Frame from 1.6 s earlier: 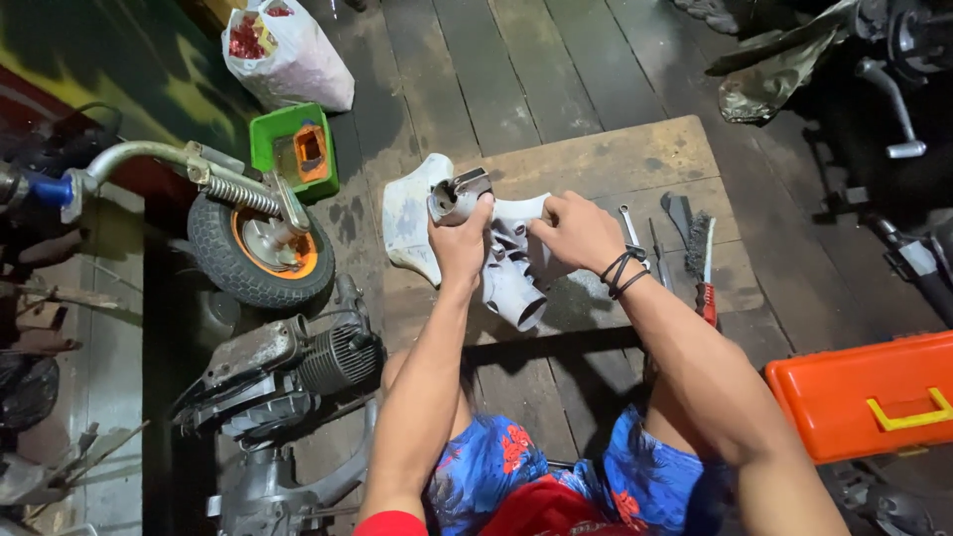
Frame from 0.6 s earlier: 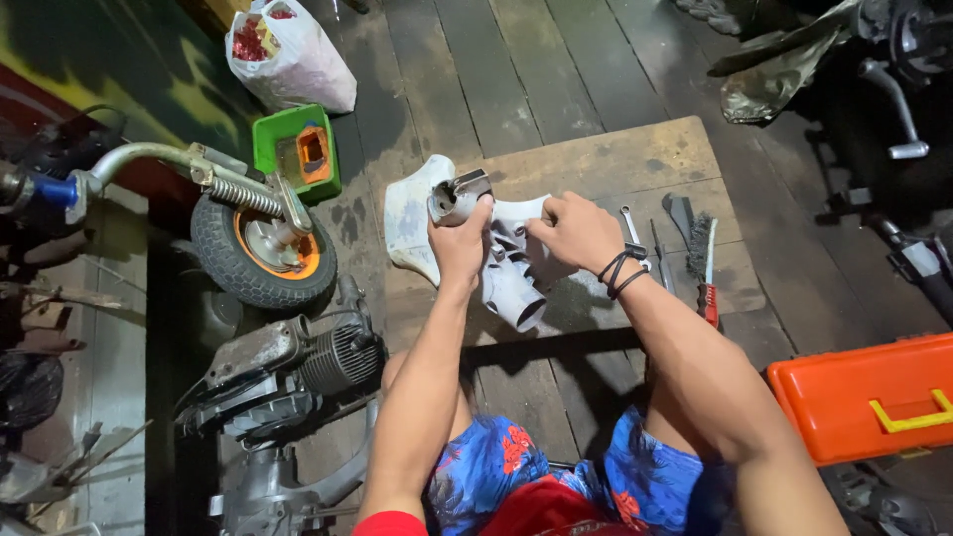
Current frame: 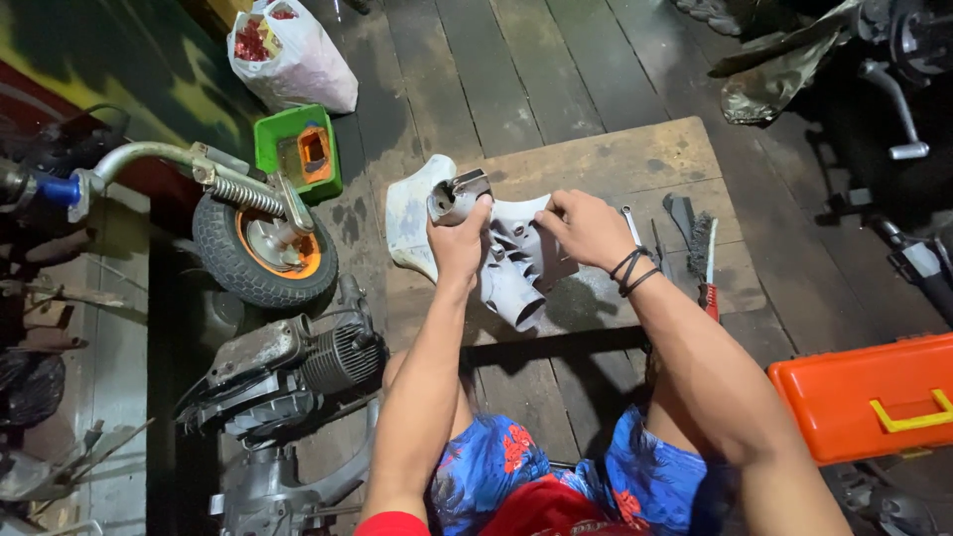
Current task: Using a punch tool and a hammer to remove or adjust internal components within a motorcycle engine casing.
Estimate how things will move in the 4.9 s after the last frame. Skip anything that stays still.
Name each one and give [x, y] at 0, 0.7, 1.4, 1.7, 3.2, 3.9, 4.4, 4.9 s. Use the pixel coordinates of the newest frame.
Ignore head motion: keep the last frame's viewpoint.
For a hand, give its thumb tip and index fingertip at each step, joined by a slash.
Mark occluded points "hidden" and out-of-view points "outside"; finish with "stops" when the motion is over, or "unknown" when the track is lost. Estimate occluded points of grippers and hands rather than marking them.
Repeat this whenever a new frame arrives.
right hand: [541, 215]/[556, 224] [554, 201]/[554, 196] [548, 214]/[542, 204] [553, 214]/[551, 203] [538, 231]/[539, 228] stops

